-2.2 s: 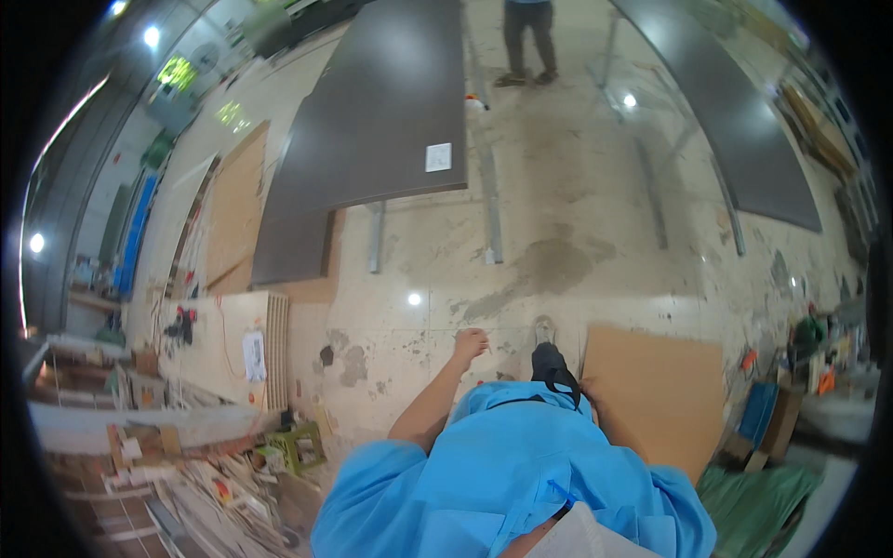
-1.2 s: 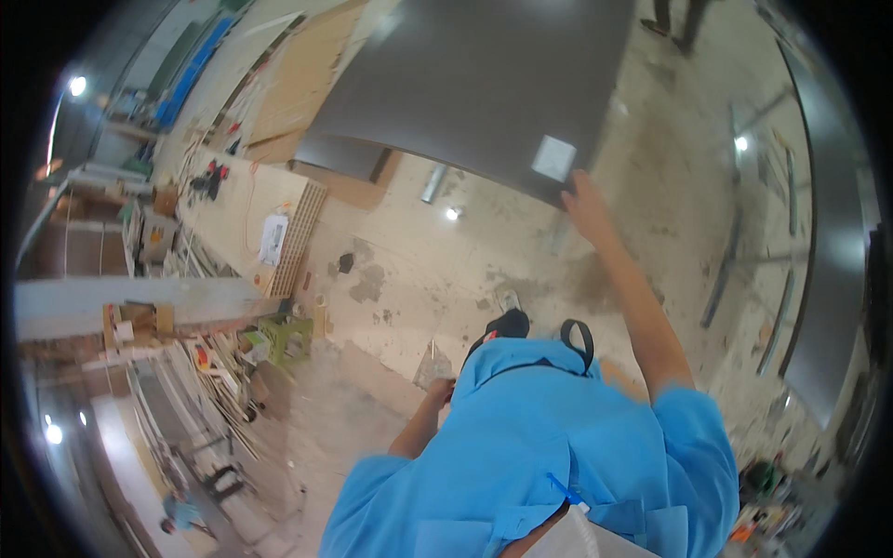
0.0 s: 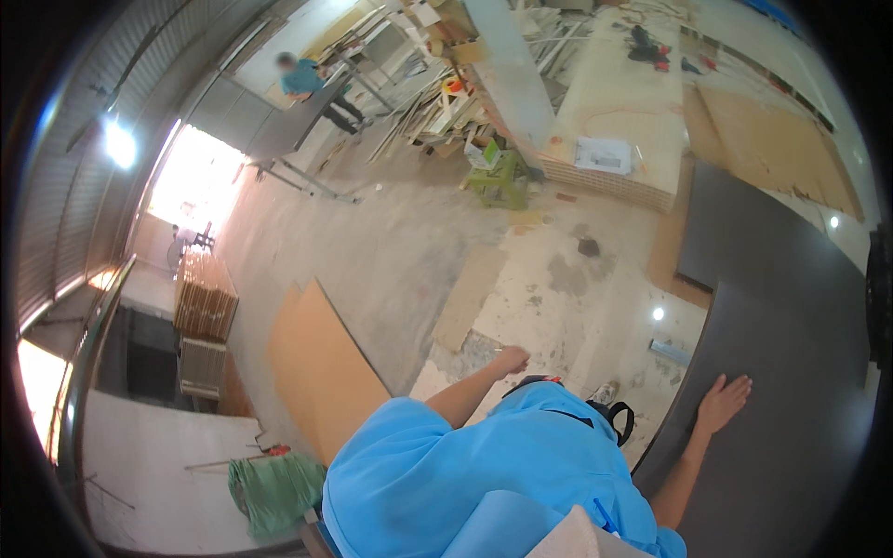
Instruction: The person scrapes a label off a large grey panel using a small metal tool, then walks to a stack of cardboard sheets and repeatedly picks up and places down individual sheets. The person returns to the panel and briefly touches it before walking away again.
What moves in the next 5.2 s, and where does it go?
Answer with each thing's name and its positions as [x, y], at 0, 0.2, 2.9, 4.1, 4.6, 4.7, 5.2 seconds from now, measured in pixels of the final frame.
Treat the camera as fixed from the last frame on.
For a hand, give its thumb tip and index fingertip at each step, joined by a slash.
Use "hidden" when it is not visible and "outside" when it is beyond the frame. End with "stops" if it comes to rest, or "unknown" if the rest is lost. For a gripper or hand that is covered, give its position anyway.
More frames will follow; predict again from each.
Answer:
left hand: [530, 357]/[529, 361] [573, 331]/[575, 331] [206, 176]/[204, 171] [279, 169]/[278, 166] [292, 156]/[296, 149] stops
right hand: [725, 379]/[746, 378] [694, 327]/[715, 311] [386, 220]/[390, 224] [297, 160]/[297, 152] [326, 191]/[332, 182] [329, 206]/[336, 201] [317, 229]/[325, 232]

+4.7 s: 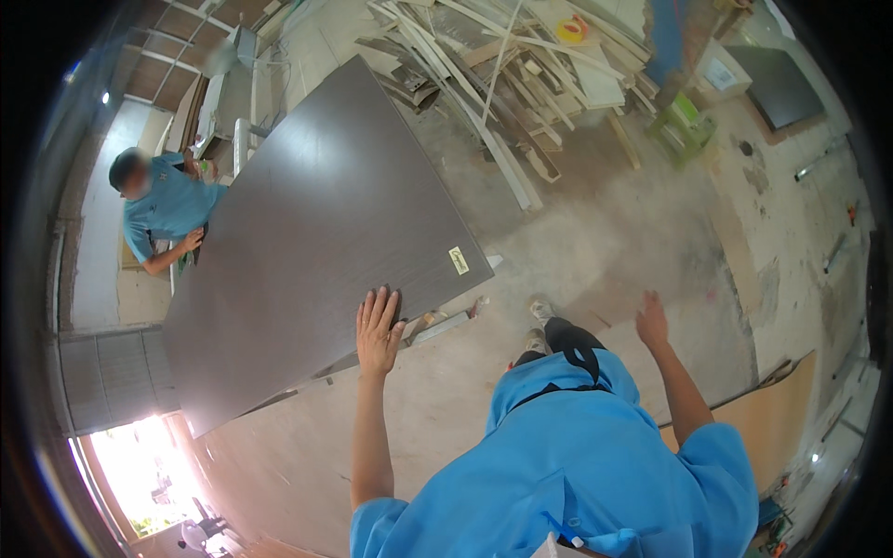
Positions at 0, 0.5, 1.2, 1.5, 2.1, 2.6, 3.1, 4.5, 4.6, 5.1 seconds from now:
left hand: [408, 320]/[394, 293] [467, 288]/[440, 254] [517, 296]/[500, 282] [637, 308]/[623, 308] [801, 292]/[795, 291] [815, 350]/[809, 347] [839, 295]/[835, 294] unknown
right hand: [639, 313]/[647, 290] [608, 379]/[615, 368] [662, 415]/[662, 415] [696, 428]/[693, 427] [737, 426]/[731, 425] [751, 397]/[749, 397] [826, 409]/[824, 406] [824, 469]/[823, 467] [822, 463]/[821, 461] [809, 506]/[804, 506]

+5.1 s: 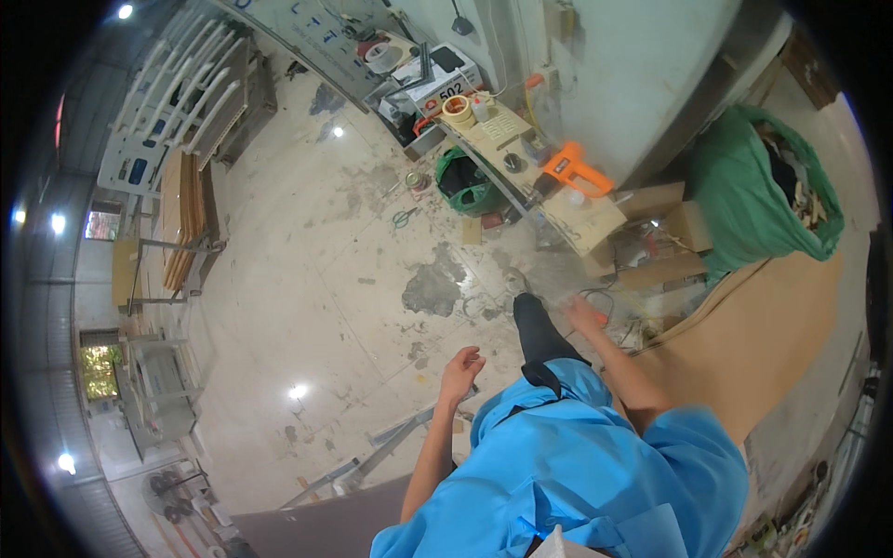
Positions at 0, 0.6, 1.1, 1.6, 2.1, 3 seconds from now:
small black cup with a stick: [513, 163] [515, 164] [415, 149] [308, 135] [326, 124] [294, 106]
dark rag: hidden [408, 132] [408, 132] [408, 132] [414, 139] [335, 113]
left hand: [484, 359]/[479, 349] [384, 324]/[386, 326] [342, 223]/[337, 210] [323, 153]/[319, 142] [335, 135]/[328, 131] [302, 122]/[303, 108]
right hand: [562, 305]/[570, 299] [515, 176]/[533, 159] [427, 163]/[435, 146] [313, 149]/[316, 137] [420, 140]/[421, 133] [346, 108]/[346, 108]

